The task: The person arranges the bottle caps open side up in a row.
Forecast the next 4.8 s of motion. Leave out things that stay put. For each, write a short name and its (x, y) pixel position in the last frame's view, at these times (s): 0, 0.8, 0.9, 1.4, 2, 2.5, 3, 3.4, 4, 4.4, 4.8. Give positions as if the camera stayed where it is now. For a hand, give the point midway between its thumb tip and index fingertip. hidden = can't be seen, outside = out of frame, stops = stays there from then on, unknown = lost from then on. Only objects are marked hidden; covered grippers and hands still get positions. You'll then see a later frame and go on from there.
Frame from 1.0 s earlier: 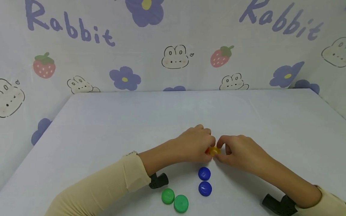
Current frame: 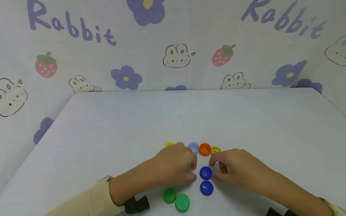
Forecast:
dark blue bottle cap: (205, 173) (206, 174) (206, 174) (203, 164) (205, 149) (200, 161) (184, 170) (171, 167) (169, 161) (168, 160) (168, 158)
left hand: (195, 168) (201, 171) (201, 171) (201, 160) (205, 146) (200, 158) (185, 168) (173, 165) (169, 161) stops
right hand: (211, 168) (208, 171) (208, 171) (205, 160) (208, 145) (201, 156) (190, 167) (180, 164) (179, 159) stops

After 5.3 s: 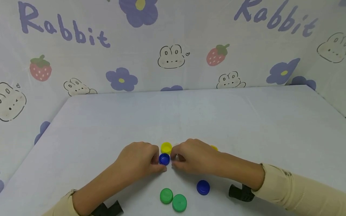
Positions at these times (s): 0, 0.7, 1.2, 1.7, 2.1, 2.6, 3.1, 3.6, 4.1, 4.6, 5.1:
dark blue bottle cap: (203, 187) (203, 187) (203, 188) (202, 184) (200, 177) (197, 171) (195, 174) (188, 176) (183, 178) (180, 169) (178, 162)
left hand: (164, 161) (189, 174) (202, 183) (200, 181) (199, 173) (197, 165) (194, 167) (187, 172) (183, 175) (178, 166) (176, 161)
right hand: (176, 158) (198, 174) (208, 183) (208, 181) (204, 177) (201, 171) (203, 171) (193, 172) (189, 176) (188, 168) (187, 161)

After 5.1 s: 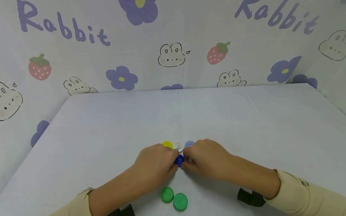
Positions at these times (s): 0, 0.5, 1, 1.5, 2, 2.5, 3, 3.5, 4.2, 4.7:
larger green bottle cap: (181, 202) (181, 202) (181, 202) (181, 202) (181, 200) (181, 200) (184, 181) (186, 177) (186, 188) (187, 187)
left hand: (177, 159) (174, 159) (173, 162) (171, 185) (180, 195) (180, 194) (186, 177) (189, 171) (188, 184) (184, 180)
right hand: (188, 160) (189, 157) (189, 157) (192, 179) (191, 196) (190, 196) (191, 181) (193, 174) (192, 184) (195, 186)

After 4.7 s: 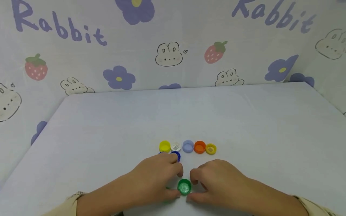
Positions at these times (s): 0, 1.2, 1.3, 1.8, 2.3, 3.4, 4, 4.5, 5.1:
larger green bottle cap: (184, 187) (188, 159) (188, 158) stops
smaller green bottle cap: (165, 193) (165, 193) (165, 193) (165, 193) (165, 193) (165, 194) (167, 192) (170, 182) (171, 184)
left hand: (182, 179) (184, 159) (184, 158) (183, 157) (177, 166) (167, 190) (169, 187) (175, 178) (175, 180)
right hand: (192, 186) (200, 159) (200, 159) (200, 157) (196, 168) (178, 190) (178, 188) (179, 179) (181, 178)

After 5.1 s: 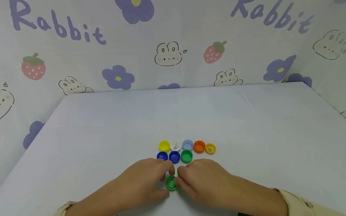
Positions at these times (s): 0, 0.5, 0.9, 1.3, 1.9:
smaller green bottle cap: (171, 183) (169, 181) (178, 183) (194, 176) (200, 162)
left hand: (175, 179) (173, 177) (179, 179) (192, 174) (197, 160)
right hand: (181, 178) (181, 181) (186, 181) (201, 176) (208, 163)

